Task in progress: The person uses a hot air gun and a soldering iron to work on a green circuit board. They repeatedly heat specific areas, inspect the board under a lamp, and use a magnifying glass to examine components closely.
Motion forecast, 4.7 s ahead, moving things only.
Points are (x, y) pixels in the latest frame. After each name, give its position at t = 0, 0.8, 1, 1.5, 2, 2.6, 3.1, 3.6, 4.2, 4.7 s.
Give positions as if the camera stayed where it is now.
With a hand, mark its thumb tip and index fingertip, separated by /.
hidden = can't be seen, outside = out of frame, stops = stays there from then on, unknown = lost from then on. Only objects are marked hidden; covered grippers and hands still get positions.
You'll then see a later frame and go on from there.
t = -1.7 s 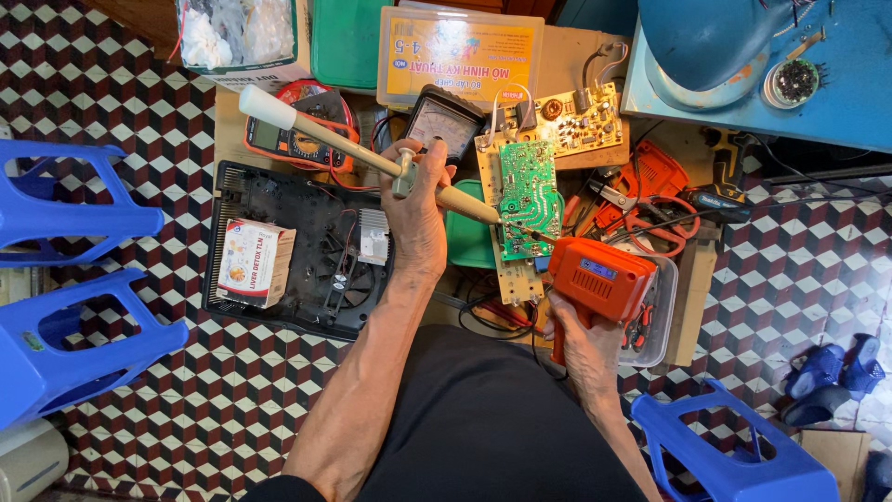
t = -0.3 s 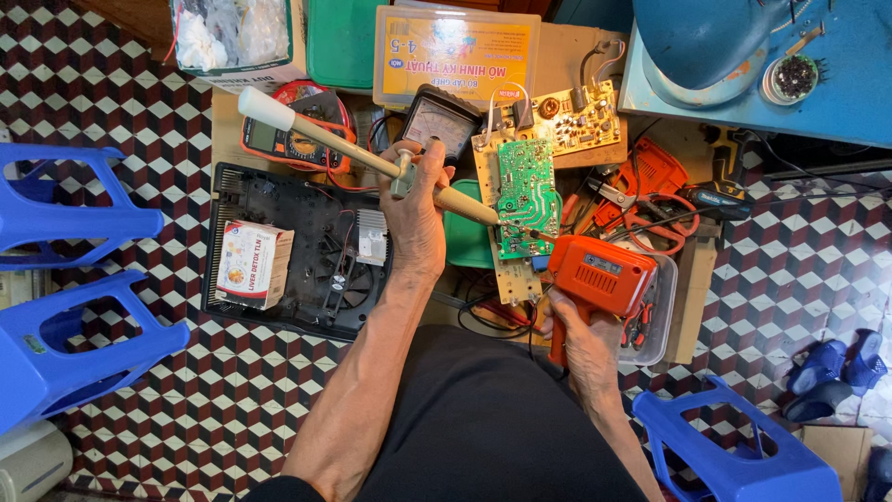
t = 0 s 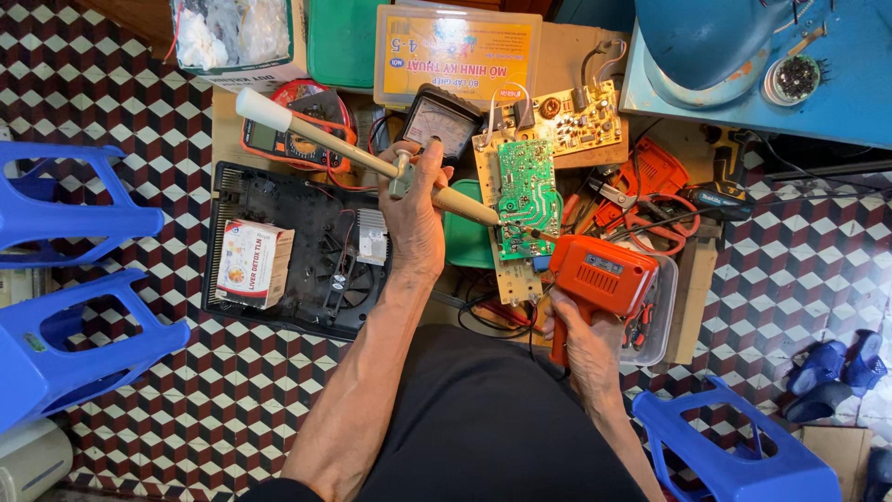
beige desoldering pump: (396, 172) (395, 173) (394, 172) (394, 176) (401, 181) (411, 191) (327, 183) (357, 203) (345, 230) (345, 230)
orange soldering gun: (596, 278) (597, 278) (595, 279) (595, 279) (594, 279) (599, 278) (642, 304) (620, 321) (626, 333) (626, 333)
left hand: (433, 152)/(416, 152) (431, 155)/(416, 156) (430, 154)/(415, 155) (432, 156)/(415, 155) (438, 161)/(423, 164) (448, 170)/(432, 171) (347, 159)/(333, 156) (405, 220)/(399, 207) (498, 224)/(514, 218) (509, 221)/(535, 220)
right hand: (558, 296)/(559, 286) (557, 298)/(558, 286) (556, 297)/(557, 286) (555, 299)/(558, 286) (553, 298)/(554, 286) (552, 294)/(553, 287) (599, 318)/(593, 310) (611, 333)/(634, 348) (505, 251)/(566, 203) (511, 257)/(563, 208)

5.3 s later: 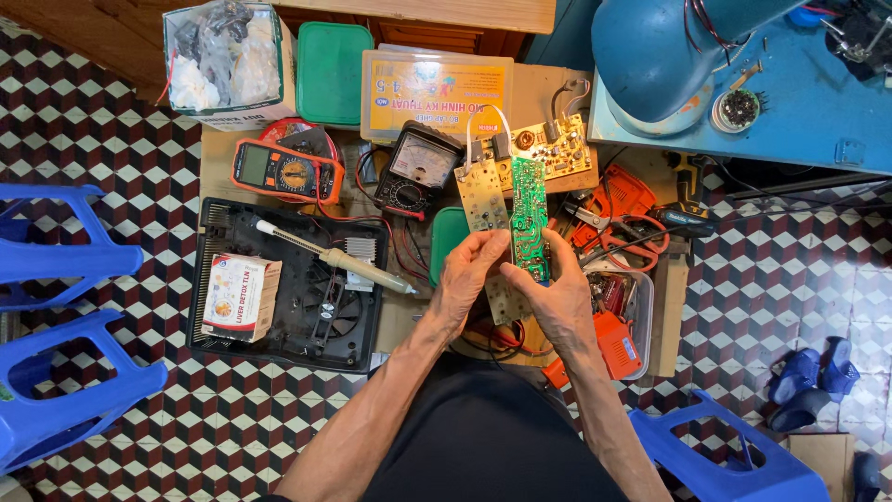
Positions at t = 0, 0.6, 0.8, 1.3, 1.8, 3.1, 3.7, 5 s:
green and white circuit board: (528, 220) (533, 226) (530, 222) (533, 223) (533, 225) (532, 229) (535, 221) (483, 194)
left hand: (497, 234)/(515, 235) (524, 257)/(523, 227) (522, 256)/(523, 229) (524, 259)/(521, 231) (524, 254)/(523, 224) (525, 257)/(517, 228) (526, 262)/(522, 229) (377, 263)/(401, 243)
right hand: (507, 271)/(539, 233) (535, 264)/(536, 237) (534, 263)/(534, 238) (532, 265)/(539, 235) (537, 266)/(535, 234) (533, 262)/(533, 232) (531, 260)/(537, 234) (475, 245)/(512, 187)

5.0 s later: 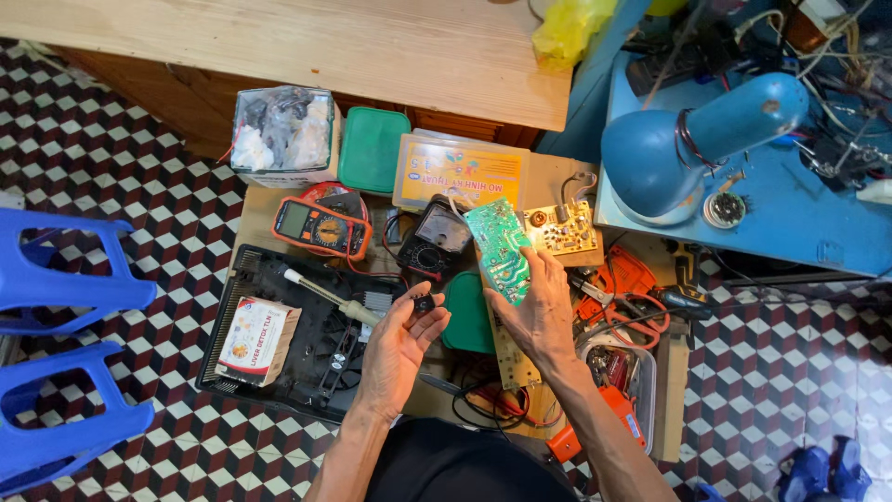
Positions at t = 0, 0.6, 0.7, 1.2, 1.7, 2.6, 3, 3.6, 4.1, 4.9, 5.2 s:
green and white circuit board: (503, 251) (564, 298) (574, 307) (590, 328) (572, 318) (563, 310) (569, 316) (511, 299) (497, 304) (528, 288) (527, 297)
small black square component: (424, 303) (429, 325) (437, 323) (472, 341) (485, 335) (469, 311) hidden hidden hidden (480, 310) (480, 310)
small dark square component: hidden hidden hidden hidden hidden hidden hidden hidden (728, 211) (573, 324) (579, 318)
left hand: (404, 304)/(426, 289) (406, 323)/(432, 308) (414, 321)/(439, 308) (452, 333)/(475, 323) (470, 327)/(484, 320) (461, 300)/(464, 296) (492, 304)/(491, 304) (507, 303)/(511, 294) (494, 309)/(493, 294) (535, 299)/(535, 281) (530, 309)/(529, 291)
right hand: (491, 296)/(527, 248) (555, 332)/(578, 310) (583, 338)/(581, 315) (634, 348)/(579, 319) (618, 337)/(564, 313) (608, 328)/(560, 309) (609, 331)/(562, 308) (717, 283)/(691, 290) (739, 210)/(740, 213) (591, 331)/(574, 309) (592, 320)/(581, 318)

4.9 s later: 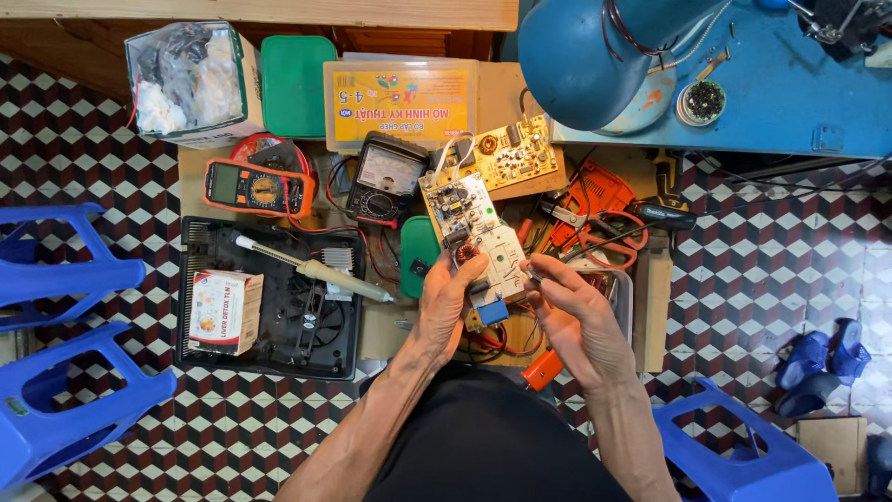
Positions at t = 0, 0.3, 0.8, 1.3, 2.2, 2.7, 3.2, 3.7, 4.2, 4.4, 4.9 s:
green and white circuit board: (478, 243) (476, 254) (490, 267) (478, 259) (482, 252) (481, 252) (489, 259) (481, 270) (473, 256) stops
small dark square component: (534, 278) (540, 269) (504, 289) (502, 275) (493, 279) (484, 266) (475, 243) (446, 235) (478, 170) (609, 246) (802, 71)
left hand: (483, 256)/(488, 232) (478, 268)/(482, 245) (482, 274)/(488, 257) (471, 273)/(481, 251) (495, 304)/(494, 255) (494, 281)/(486, 253) (475, 260)/(466, 224) (429, 237)/(441, 221) (472, 172)/(474, 168) (613, 243)/(614, 242) (520, 223)/(508, 193)
right hand: (551, 285)/(536, 259) (552, 272)/(543, 269) (503, 279)/(503, 273) (553, 259)/(538, 252) (526, 270)/(504, 251) (524, 273)/(502, 252) (520, 268)/(503, 254) (534, 286)/(532, 269) (596, 296)/(583, 285) (630, 258)/(616, 239) (767, 144)/(762, 142)

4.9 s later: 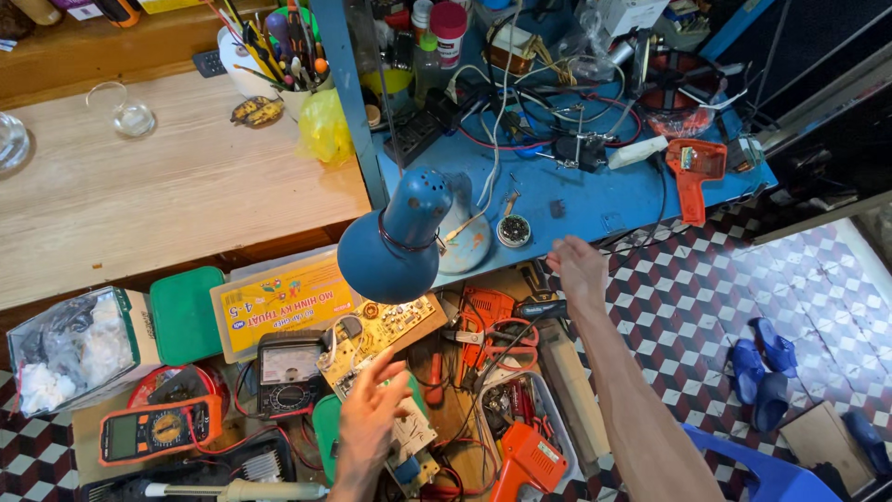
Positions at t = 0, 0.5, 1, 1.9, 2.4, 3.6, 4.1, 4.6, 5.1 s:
small black square component: (334, 457) (334, 457) (320, 450) (370, 431) (387, 414) hidden (395, 333) (386, 326) (389, 327)
small dark square component: (556, 208) (556, 208) (556, 208) (556, 208) (556, 208) (552, 228) (407, 326) stops
left hand: (400, 376)/(388, 351) (235, 483)/(237, 473) (337, 454)/(313, 441) (363, 437)/(372, 404) (382, 409)/(395, 402) (376, 318)/(398, 322) (390, 336)/(396, 327) (380, 328)/(388, 316) (382, 324)/(394, 313)
right hand: (559, 244)/(559, 241) (474, 378)/(472, 364) (434, 446)/(443, 415) (389, 422)/(382, 410) (394, 421)/(392, 413) (546, 230)/(557, 226) (421, 322)/(420, 306) (404, 319)/(407, 298) (412, 321)/(417, 301)

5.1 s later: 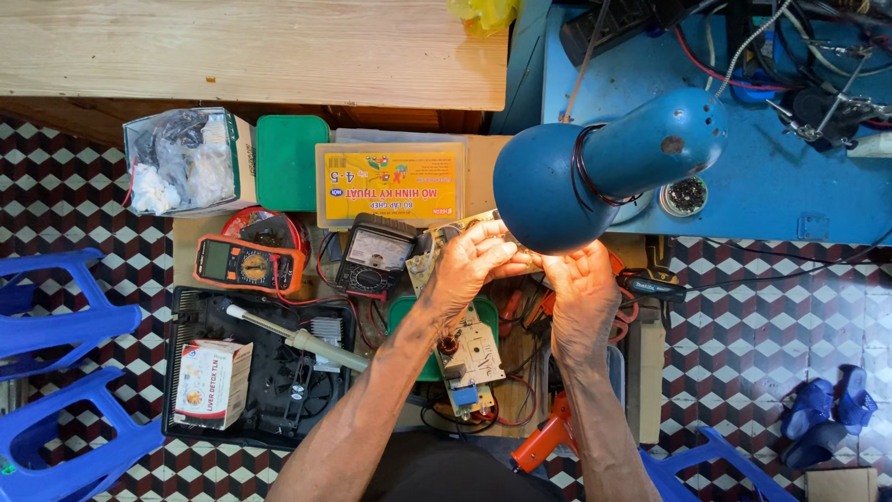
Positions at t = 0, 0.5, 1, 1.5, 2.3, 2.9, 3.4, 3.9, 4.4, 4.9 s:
small dark square component: (549, 260) (545, 266) (555, 291) (555, 298) (556, 282) (554, 283) (557, 293) (557, 303) (552, 304) (544, 311)
left hand: (509, 241)/(522, 230) (507, 257)/(521, 243) (516, 263)/(525, 237) (522, 266)/(529, 238) (525, 268)/(534, 238) (522, 267)/(529, 238) (526, 267)/(532, 233) (527, 266)/(533, 229) (523, 267)/(532, 231) (518, 267)/(527, 230)
right hand: (547, 254)/(560, 231) (545, 259)/(560, 233) (569, 267)/(570, 249) (566, 265)/(568, 254) (569, 258)/(573, 251) (569, 269)/(569, 252) (571, 274)/(574, 255) (572, 275)/(580, 253) (570, 275)/(577, 256) (564, 279)/(570, 259)

